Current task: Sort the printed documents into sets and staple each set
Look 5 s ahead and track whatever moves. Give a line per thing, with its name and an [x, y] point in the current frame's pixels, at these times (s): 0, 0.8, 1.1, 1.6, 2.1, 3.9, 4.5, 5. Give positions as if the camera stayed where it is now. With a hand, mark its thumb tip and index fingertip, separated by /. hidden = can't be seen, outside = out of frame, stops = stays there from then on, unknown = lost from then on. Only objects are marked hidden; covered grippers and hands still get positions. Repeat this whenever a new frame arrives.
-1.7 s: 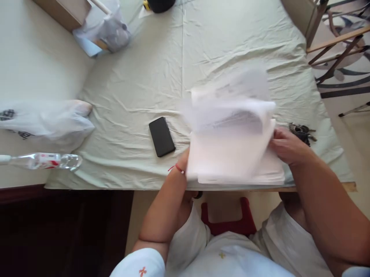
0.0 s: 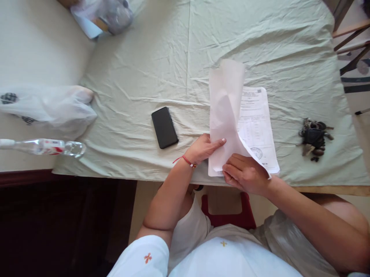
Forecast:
stack of white printed papers: [242, 128] [241, 128] [237, 123] [235, 125] [234, 121] [236, 118] [237, 124] [239, 123]
left hand: [232, 141]/[227, 146] [229, 142]/[225, 146] [223, 141]/[218, 145] [225, 139]/[223, 141] [222, 136]/[221, 143] unknown
right hand: [226, 169]/[227, 176] [218, 179]/[222, 182] [250, 146]/[249, 141] [244, 156]/[233, 142] [252, 140]/[254, 121] [252, 147]/[245, 142] [257, 124]/[255, 129] unknown

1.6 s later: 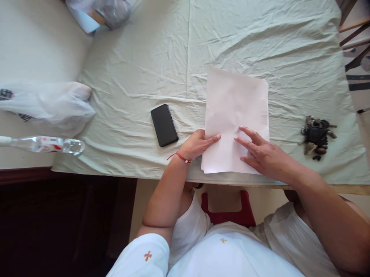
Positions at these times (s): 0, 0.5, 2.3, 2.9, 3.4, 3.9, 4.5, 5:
stack of white printed papers: [236, 123] [235, 119] [238, 115] [239, 122] [240, 121] [242, 122] stops
right hand: [245, 155]/[234, 140] [253, 139]/[255, 119] [253, 145]/[246, 141] [259, 122]/[256, 127] unknown

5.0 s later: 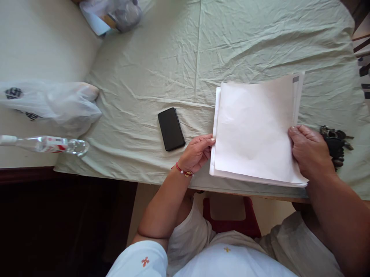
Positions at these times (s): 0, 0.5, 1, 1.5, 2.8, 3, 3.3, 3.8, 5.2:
stack of white printed papers: [257, 131] [258, 130] [254, 128] [252, 131] [253, 127] [252, 128] [252, 128] [251, 130] [249, 135]
left hand: [221, 140]/[224, 144] [220, 144]/[212, 132] [220, 142]/[220, 147] [223, 159]/[212, 159] [220, 160]/[212, 159] [219, 154]/[213, 159] [218, 156]/[214, 159] [216, 153]/[211, 146] [213, 132]/[219, 144]
right hand: [286, 128]/[285, 136] [283, 127]/[286, 135] [281, 128]/[281, 132] [278, 129]/[284, 134] [276, 129]/[284, 131] [273, 131]/[282, 131] [277, 129]/[288, 133] [275, 131]/[286, 134] [273, 140]/[282, 147]

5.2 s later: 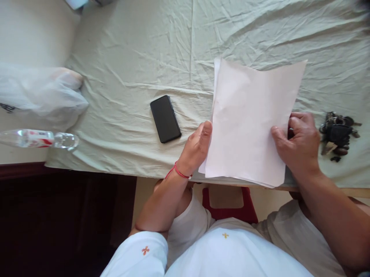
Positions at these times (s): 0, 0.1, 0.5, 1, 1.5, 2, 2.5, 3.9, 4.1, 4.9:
stack of white printed papers: [250, 123] [250, 123] [254, 120] [245, 114] [239, 110] [238, 114] [242, 113] [234, 105] [230, 109] [245, 127]
right hand: [276, 128]/[285, 136] [275, 128]/[283, 135] [284, 122]/[295, 136] [270, 129]/[293, 103] [271, 126]/[267, 121] [261, 141]/[266, 118] [240, 161]/[233, 134] [242, 154]/[231, 131] [275, 126]/[270, 129] [279, 138]/[268, 126]

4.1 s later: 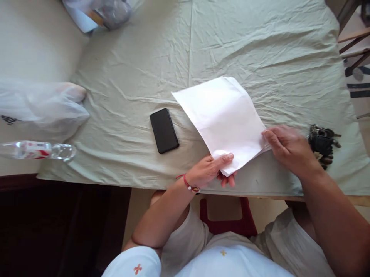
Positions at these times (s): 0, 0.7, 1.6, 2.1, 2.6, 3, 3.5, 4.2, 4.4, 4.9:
stack of white printed papers: [224, 123] [238, 139] [279, 180] [272, 170] [269, 132] [263, 122] [255, 150] [264, 195] [275, 183] [254, 177]
left hand: [238, 155]/[234, 176] [265, 170]/[260, 191] [199, 152]/[208, 132] [212, 164]/[219, 152] [215, 155]/[209, 142] [212, 138]/[209, 130] [213, 156]/[216, 152] [231, 174]/[222, 178] [227, 147]/[221, 148] [236, 146]/[235, 143]
right hand: [264, 138]/[261, 141] [269, 150]/[259, 138] outside/[329, 161] [318, 163]/[291, 155] [291, 146]/[292, 134] [291, 148]/[289, 137] [301, 128]/[302, 130] [274, 167]/[277, 173] [289, 146]/[282, 153] [277, 143]/[272, 146]

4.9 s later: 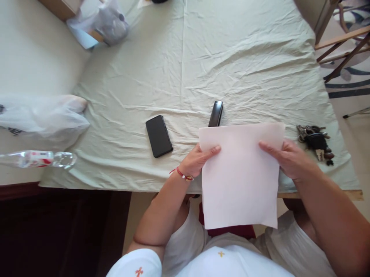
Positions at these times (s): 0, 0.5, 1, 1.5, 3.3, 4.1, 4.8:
stack of white printed papers: [240, 175] [237, 169] [235, 166] [233, 172] [241, 175] [237, 181] [240, 185]
left hand: [222, 147]/[224, 144] [220, 142]/[222, 141] [217, 140]/[216, 140] [202, 130]/[204, 122] [209, 135]/[210, 140] [209, 136]/[209, 142] [215, 147]/[217, 153]
right hand: [259, 142]/[257, 146] [263, 133]/[260, 132] [257, 129]/[254, 128] [250, 135]/[247, 131] [263, 138]/[271, 120] [228, 142]/[206, 127] [238, 135]/[234, 128]

